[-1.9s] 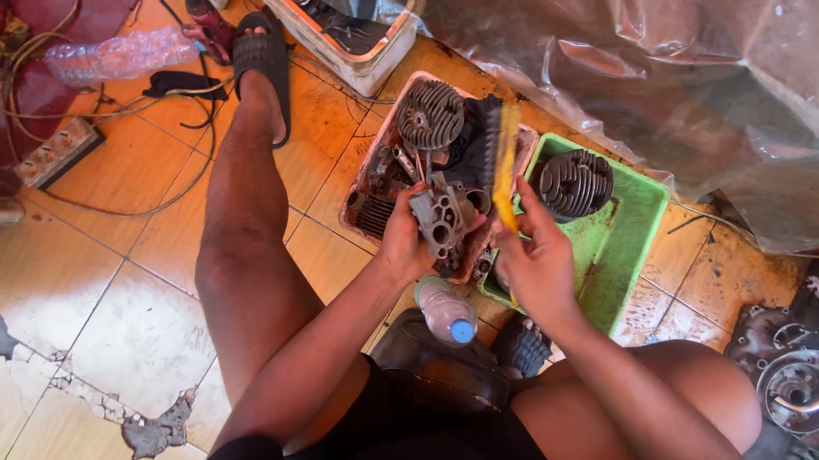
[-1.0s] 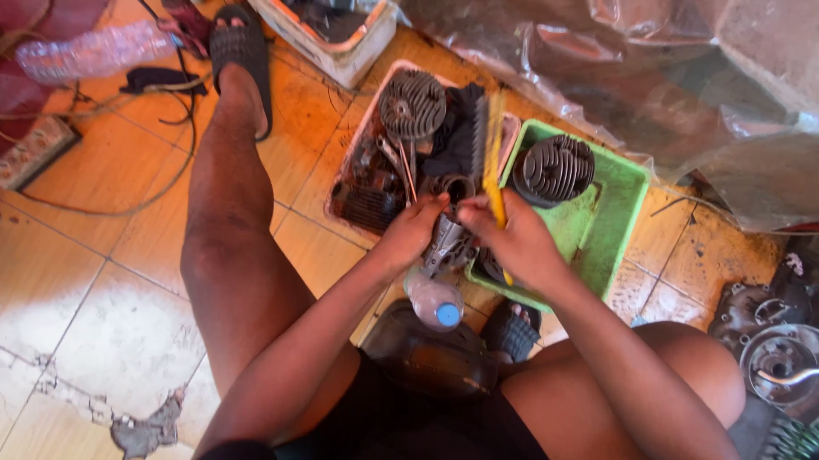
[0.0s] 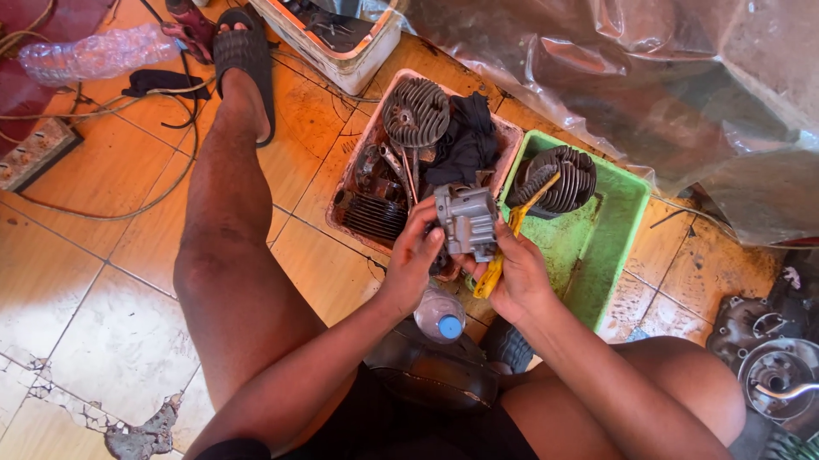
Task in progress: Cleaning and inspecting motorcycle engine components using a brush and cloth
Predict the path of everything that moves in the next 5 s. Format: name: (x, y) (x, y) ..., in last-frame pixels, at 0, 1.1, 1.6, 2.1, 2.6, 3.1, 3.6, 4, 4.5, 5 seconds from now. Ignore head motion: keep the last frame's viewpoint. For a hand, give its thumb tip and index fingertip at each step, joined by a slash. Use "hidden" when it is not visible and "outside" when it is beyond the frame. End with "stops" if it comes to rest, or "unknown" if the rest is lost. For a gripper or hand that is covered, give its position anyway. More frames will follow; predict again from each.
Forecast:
gray metal carburetor body: (467, 221) (411, 224) (413, 223) (419, 226) (418, 229) (421, 220) (425, 227) (425, 229) (437, 235) (438, 229)
yellow-handled wire brush: (514, 225) (497, 229) (471, 248) (472, 245) (487, 235) (472, 240) (490, 246) (470, 248) (464, 248) (463, 242)
left hand: (439, 231)/(455, 209) (378, 199)/(430, 206) (401, 209)/(424, 198) (401, 207)/(415, 206) (407, 202)/(430, 207) (413, 204)/(423, 205) (440, 253)/(432, 223) (434, 257)/(425, 230) (447, 260)/(438, 231) (445, 263)/(437, 231)
right hand: (496, 217)/(485, 232) (488, 265)/(482, 264) (488, 287)/(475, 252) (495, 283)/(477, 252) (529, 268)/(502, 252) (498, 287)/(477, 247) (531, 285)/(502, 264) (491, 295)/(481, 289) (470, 280)/(462, 259) (472, 272)/(464, 241)

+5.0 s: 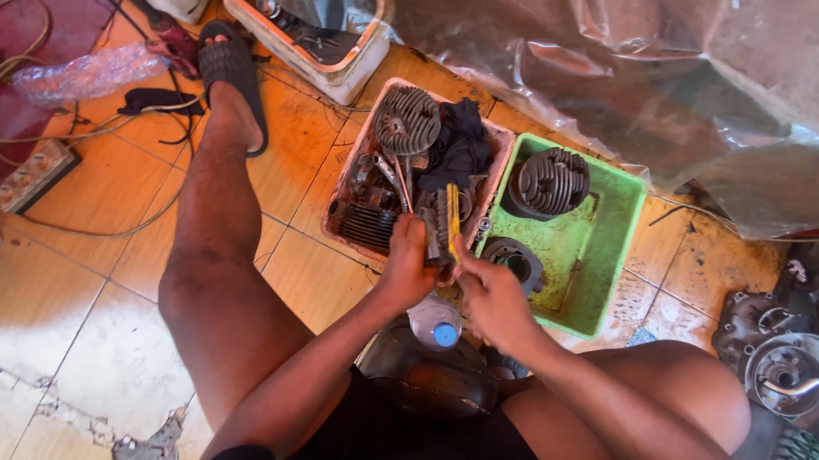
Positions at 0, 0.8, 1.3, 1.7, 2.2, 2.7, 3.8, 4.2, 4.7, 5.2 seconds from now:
gray metal carburetor body: (431, 234) (416, 226) (416, 222) (424, 227) (402, 225) (425, 247) (384, 211) (396, 217) (419, 226) (409, 223)
yellow-handled wire brush: (454, 247) (437, 232) (439, 252) (488, 209) (469, 253) (479, 268) (455, 274) (442, 305) (455, 273) (447, 268)
left hand: (440, 267)/(430, 236) (433, 242)/(418, 233) (424, 252)/(417, 237) (425, 238)/(421, 219) (382, 210)/(399, 205) (406, 224)/(420, 224) (350, 213)/(397, 184) (372, 209)/(398, 191) (399, 214)/(426, 203) (389, 206)/(408, 195)
right hand: (464, 276)/(456, 245) (447, 279)/(445, 235) (447, 277)/(439, 238) (500, 216)/(484, 188) (499, 298)/(485, 256) (511, 290)/(499, 281) (472, 317)/(464, 270) (444, 323)/(436, 283) (455, 281)/(448, 259) (453, 276)/(439, 256)

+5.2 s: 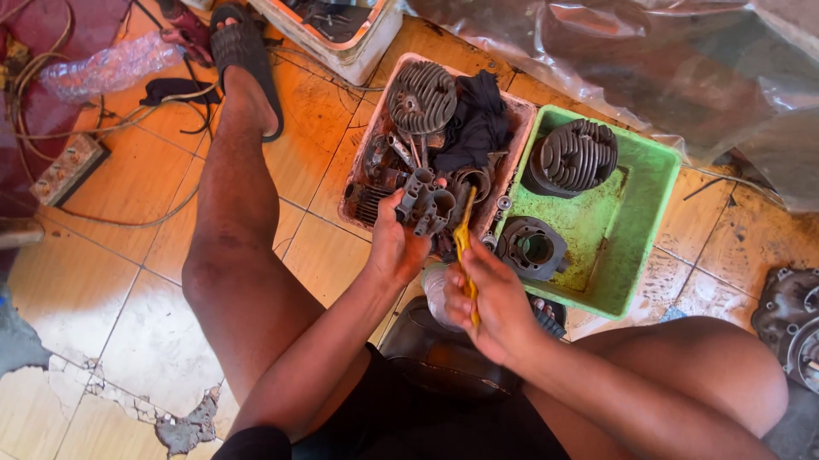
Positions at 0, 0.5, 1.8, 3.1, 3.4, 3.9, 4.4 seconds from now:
gray metal carburetor body: (425, 204) (425, 202) (410, 202) (392, 198) (389, 188) (399, 199) (400, 204)
yellow-handled wire brush: (465, 249) (464, 261) (457, 305) (394, 321) (394, 321) (412, 318) (413, 324)
left hand: (404, 187)/(424, 175) (406, 187)/(432, 177) (395, 197)/(429, 180) (365, 186)/(394, 166) (363, 177)/(396, 148) (367, 184)/(408, 154) (362, 187)/(418, 160)
right hand: (471, 257)/(457, 237) (468, 274)/(452, 244) (476, 322)/(448, 280) (413, 365)/(400, 318) (404, 368)/(402, 315) (420, 347)/(418, 302) (422, 354)/(418, 309)

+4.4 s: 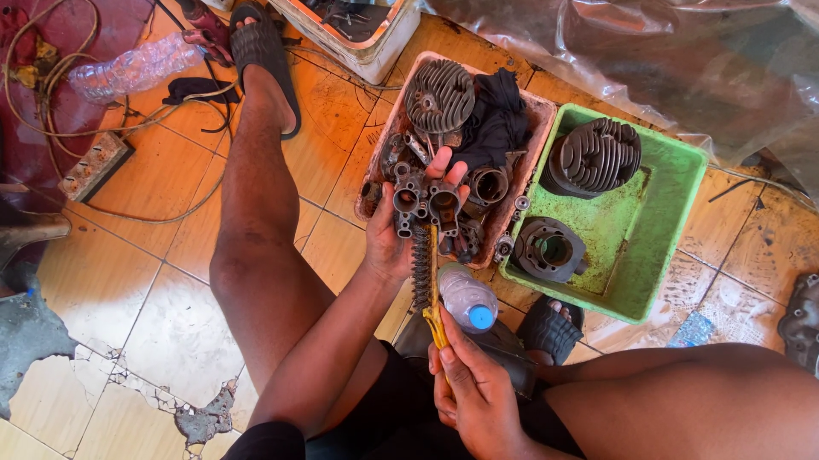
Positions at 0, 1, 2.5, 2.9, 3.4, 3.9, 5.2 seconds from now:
gray metal carburetor body: (424, 202) (447, 225) (453, 225) (450, 213) (454, 219) (454, 221) (448, 211)
yellow-handled wire brush: (435, 322) (478, 322) (481, 309) (478, 303) (480, 306) (481, 308) (469, 301)
left hand: (386, 185)/(442, 157) (440, 222)/(478, 216) (452, 216)/(473, 211) (446, 200)/(471, 198) (450, 205)/(472, 206) (450, 209)/(475, 206) (456, 205)/(470, 198)
right hand: (445, 353)/(440, 307) (498, 345)/(468, 302) (494, 327)/(469, 289) (489, 321)/(474, 281) (494, 327)/(475, 287) (494, 328)/(476, 289) (479, 332)/(466, 295)

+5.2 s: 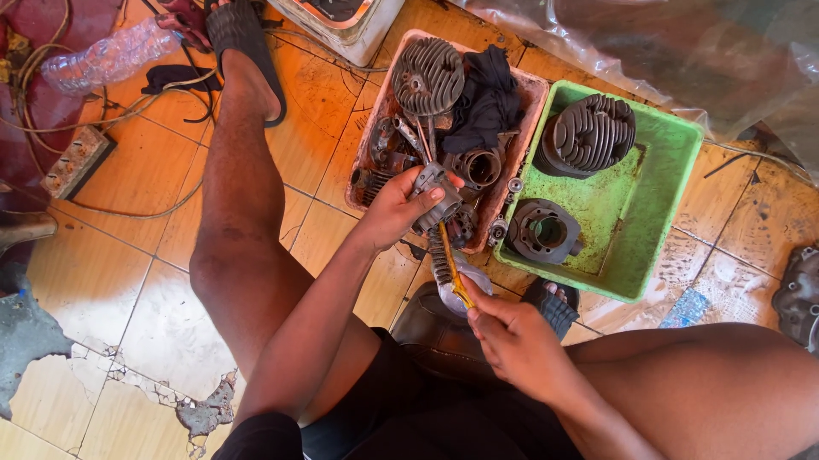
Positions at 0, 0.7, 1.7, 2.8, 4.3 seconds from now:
gray metal carburetor body: (435, 197) (434, 197) (392, 195) (400, 204) (397, 207)
yellow-handled wire brush: (459, 287) (458, 283) (479, 297) (457, 300) (465, 292)
left hand: (443, 191)/(457, 183) (441, 187)/(455, 184) (375, 170)/(418, 172) (390, 190)/(417, 175) (388, 187)/(415, 175)
right hand: (470, 319)/(457, 282) (478, 318)/(462, 280) (494, 328)/(476, 283) (474, 337)/(455, 294) (492, 318)/(469, 280)

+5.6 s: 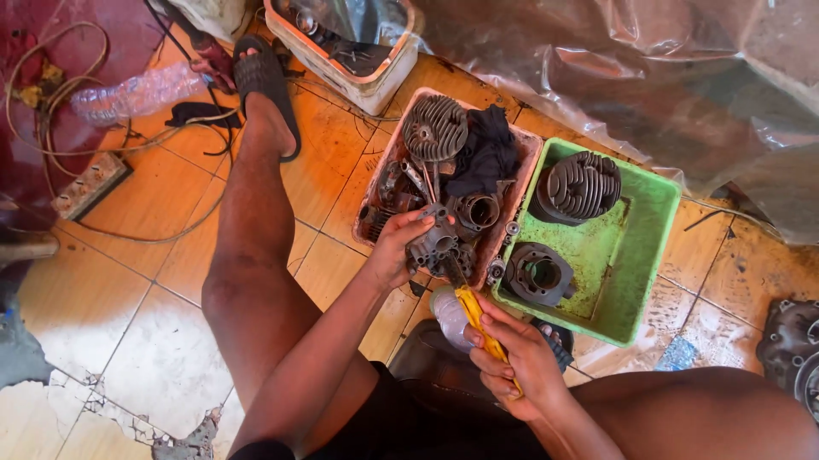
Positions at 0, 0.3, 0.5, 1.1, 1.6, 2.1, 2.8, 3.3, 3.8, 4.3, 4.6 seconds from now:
gray metal carburetor body: (434, 239) (444, 235) (449, 248) (445, 255) (442, 249) (440, 231) (444, 244) (444, 249) (428, 234) (404, 216) (407, 213)
yellow-handled wire brush: (475, 314) (480, 305) (486, 301) (488, 281) (484, 273) (485, 257) (487, 266) (482, 267) (485, 263) (461, 268) (461, 265)
left hand: (434, 220)/(451, 219) (443, 219)/(457, 217) (453, 227)/(463, 228) (453, 227)/(451, 238) (447, 222)/(449, 230) (445, 203)/(449, 212) (449, 216)/(449, 222) (448, 217)/(451, 232) (434, 205)/(442, 206) (390, 193)/(404, 189) (395, 194)/(407, 190)
right hand: (482, 325)/(467, 288) (490, 323)/(478, 287) (510, 321)/(482, 297) (524, 311)/(525, 309) (514, 282)/(515, 294) (514, 270)/(518, 284) (511, 273)/(515, 291) (509, 280)/(521, 292) (500, 269)/(484, 266) (471, 274)/(450, 261) (467, 263)/(449, 252)

